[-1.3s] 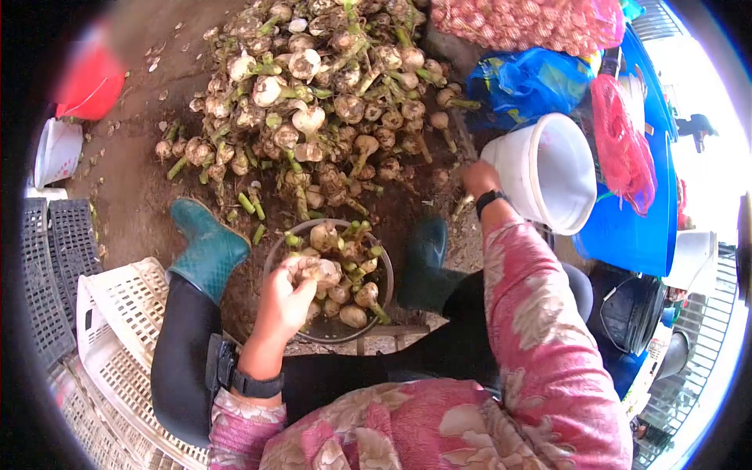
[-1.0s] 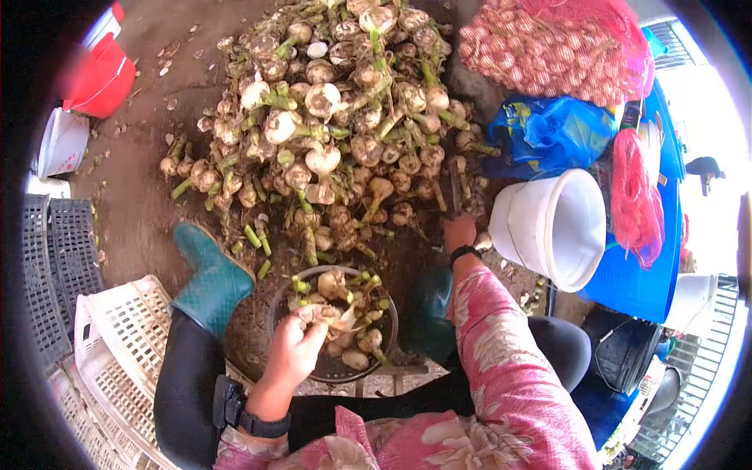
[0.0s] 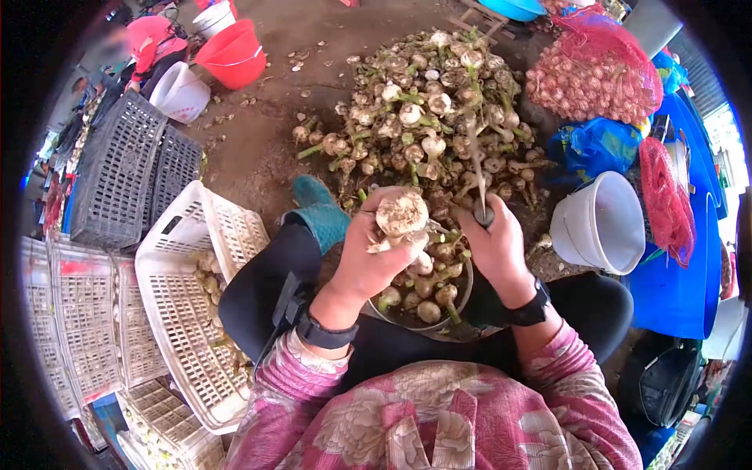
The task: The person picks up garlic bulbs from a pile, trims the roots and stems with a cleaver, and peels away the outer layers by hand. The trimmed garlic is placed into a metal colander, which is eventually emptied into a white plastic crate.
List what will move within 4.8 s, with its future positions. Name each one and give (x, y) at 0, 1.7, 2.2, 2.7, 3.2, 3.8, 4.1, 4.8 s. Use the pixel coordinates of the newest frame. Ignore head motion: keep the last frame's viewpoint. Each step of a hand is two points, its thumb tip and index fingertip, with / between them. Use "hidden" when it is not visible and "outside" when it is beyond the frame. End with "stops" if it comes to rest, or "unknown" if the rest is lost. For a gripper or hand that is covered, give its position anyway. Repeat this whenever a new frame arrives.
steel cleaver: (477, 170) (462, 198) (546, 202) (540, 222) (482, 143) (483, 181) (449, 207) (474, 188)
garlic bulb with stem: (402, 215) (382, 204) (407, 241) (426, 225) (410, 193) (384, 193) (394, 212) (420, 213)
small white garlic piece: (544, 241) (544, 241) (544, 241) (544, 241) (481, 147) hidden hidden hidden
left hand: (422, 241)/(413, 199) (409, 214)/(393, 199) (419, 253)/(410, 237) (432, 233)/(429, 223) (416, 196)/(410, 184) (384, 208)/(395, 187) (413, 238)/(404, 191) (444, 240)/(416, 185)
right hand: (461, 214)/(477, 215) (452, 235)/(456, 230) (536, 229)/(533, 232) (530, 243)/(531, 247) (476, 178)/(480, 174) (448, 231)/(460, 220) (470, 246)/(486, 236) (471, 228)/(479, 227)

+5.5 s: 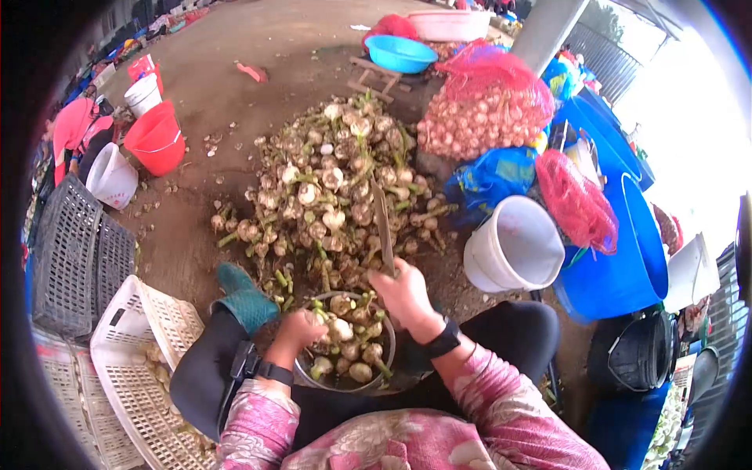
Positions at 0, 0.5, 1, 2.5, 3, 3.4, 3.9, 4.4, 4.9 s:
steel cleaver: (383, 226) (421, 254) (430, 248) (359, 263) (342, 260) (358, 245) (401, 210) (408, 240) (385, 241)
garlic bulb with stem: hidden hidden (345, 300) (303, 282) (308, 330) (283, 290) (326, 317) hidden hidden
left hand: (324, 330)/(314, 320) (309, 321)/(296, 318) (340, 302)/(338, 288) (326, 299)/(319, 280) (322, 345)/(302, 299) (308, 304)/(278, 266) (344, 324)/(327, 310) (331, 277)/(316, 282) (327, 254)/(328, 253)
right hand: (371, 275)/(380, 276) (401, 299)/(400, 299) (405, 292)/(405, 295) (382, 295)/(394, 287) (370, 300)/(378, 291) (356, 287)/(364, 287) (384, 265)/(389, 269) (386, 274)/(387, 279) (382, 276)/(387, 278)

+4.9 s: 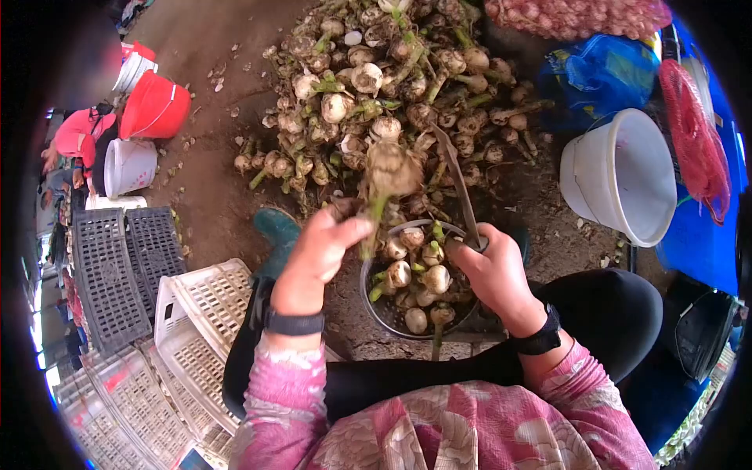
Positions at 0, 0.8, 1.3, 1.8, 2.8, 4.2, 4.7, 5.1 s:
steel cleaver: (458, 186) (340, 401) (391, 246) (376, 303) (528, 220) (584, 233) (341, 400) (391, 270)
garlic bulb with stem: (392, 170) (332, 392) (296, 370) (262, 399) (377, 317) hidden hidden hidden
garlic bulb with stem: hidden hidden hidden hidden hidden (461, 326) (349, 357) (327, 353)
left hand: (365, 222)/(370, 210) (290, 415)/(326, 376) (325, 419)/(279, 333) (282, 419)/(225, 366) (329, 202)/(328, 210) (474, 360)/(461, 296) (383, 377)/(344, 337) (355, 373)/(307, 327)
right hand: (454, 249)/(462, 246) (402, 389)/(409, 377) (420, 300)/(440, 283) (386, 347)/(397, 328) (484, 278)/(484, 296) (485, 321)/(485, 295) (403, 381)/(407, 371) (422, 309)/(440, 298)

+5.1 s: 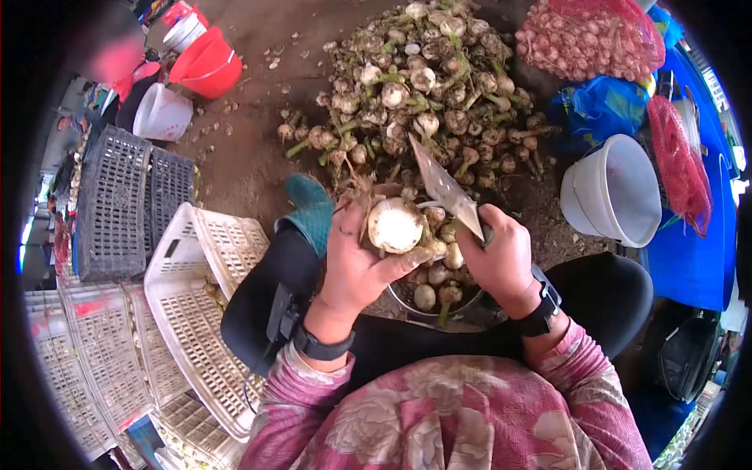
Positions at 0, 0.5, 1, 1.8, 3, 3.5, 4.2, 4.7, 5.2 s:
steel cleaver: (444, 190) (470, 208) (497, 135) (468, 126) (439, 202) (458, 193) (504, 155) (489, 186) hidden
garlic bulb with stem: (395, 226) (364, 207) (423, 226) hidden hidden hidden hidden hidden hidden
garlic bulb with stem: hidden hidden hidden (402, 173) (385, 240) (391, 242) hidden hidden hidden
left hand: (415, 253)/(386, 196) (396, 221)/(376, 179) (432, 249)/(427, 216) (418, 172)/(409, 169) (415, 269)/(386, 208) (414, 260)/(387, 213) (401, 239)/(397, 236) (386, 260)/(379, 263) (382, 251)/(385, 255)
right hand: (465, 225)/(479, 220) (466, 236)/(470, 236) (483, 167)/(494, 166) (455, 169)/(461, 165) (468, 229)/(479, 217) (466, 229)/(476, 223) (484, 210)/(490, 209) (486, 218)/(498, 214) (486, 225)/(482, 217)

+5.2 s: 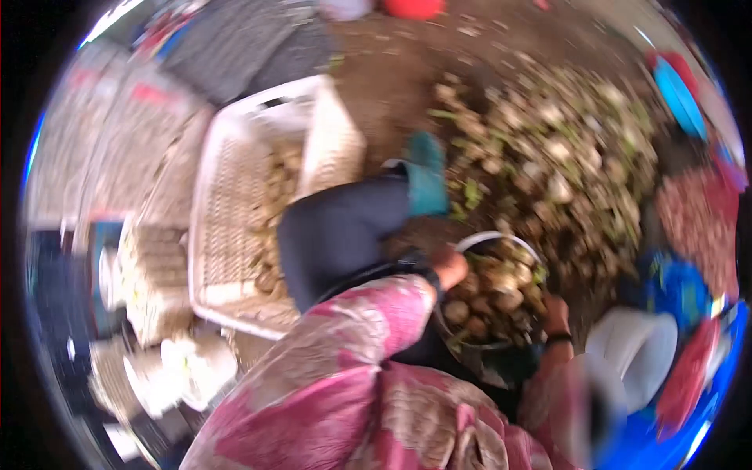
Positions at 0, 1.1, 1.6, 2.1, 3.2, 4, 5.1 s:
steel cleaver: hidden outside (719, 271) hidden (609, 295) (647, 318) (536, 258)
round metal colander: (491, 291) (213, 198) (93, 152) (566, 230) (481, 299) stops
garlic bulb with stem: hidden hidden hidden hidden hidden (530, 306) (467, 247)
left hand: (455, 255)/(452, 258) (187, 196)/(180, 184) (109, 203)/(96, 209) (499, 140)/(495, 132) (528, 231)/(524, 218) (550, 340)/(591, 294) (534, 293)/(540, 236)
right hand: (539, 300)/(540, 291) (397, 11)/(428, 22) unknown

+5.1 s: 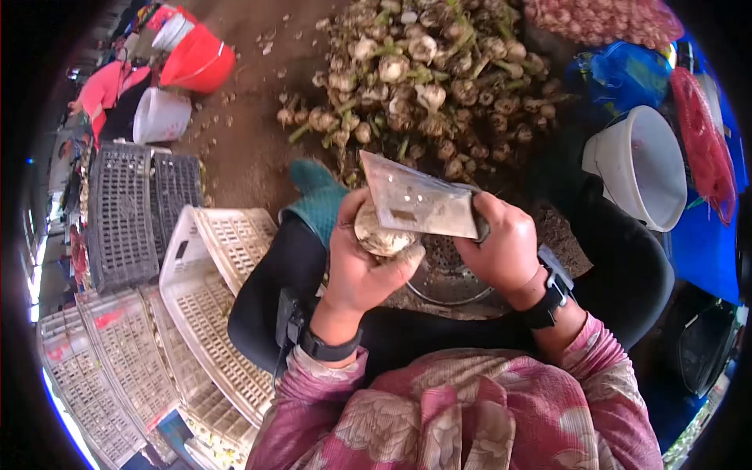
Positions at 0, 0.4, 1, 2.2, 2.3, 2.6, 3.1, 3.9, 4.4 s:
steel cleaver: (421, 200) (372, 290) (431, 165) (530, 146) (523, 147) (516, 150) (534, 152) (445, 182) (451, 169)
garlic bulb with stem: (383, 229) (383, 222) (337, 222) (459, 240) (459, 240) (459, 240) (459, 240) (459, 240) hidden
garlic bulb with stem: hidden hidden hidden hidden hidden (377, 95) (411, 109) (380, 252) (356, 277)
left hand: (415, 253)/(380, 192) (416, 272)/(383, 215) (372, 259)/(313, 205) (385, 98)/(362, 96) (387, 94)/(362, 91) (389, 98)/(369, 98) (420, 120)/(419, 101) (418, 303)/(377, 213) (364, 323)/(331, 208)
right hand: (468, 229)/(479, 208) (435, 270)/(448, 252) (440, 243)/(450, 231) (504, 187)/(498, 189) (498, 187)/(493, 190) (491, 196)/(490, 202) (523, 206)/(530, 203) (487, 216)/(498, 212) (474, 241)/(480, 235)

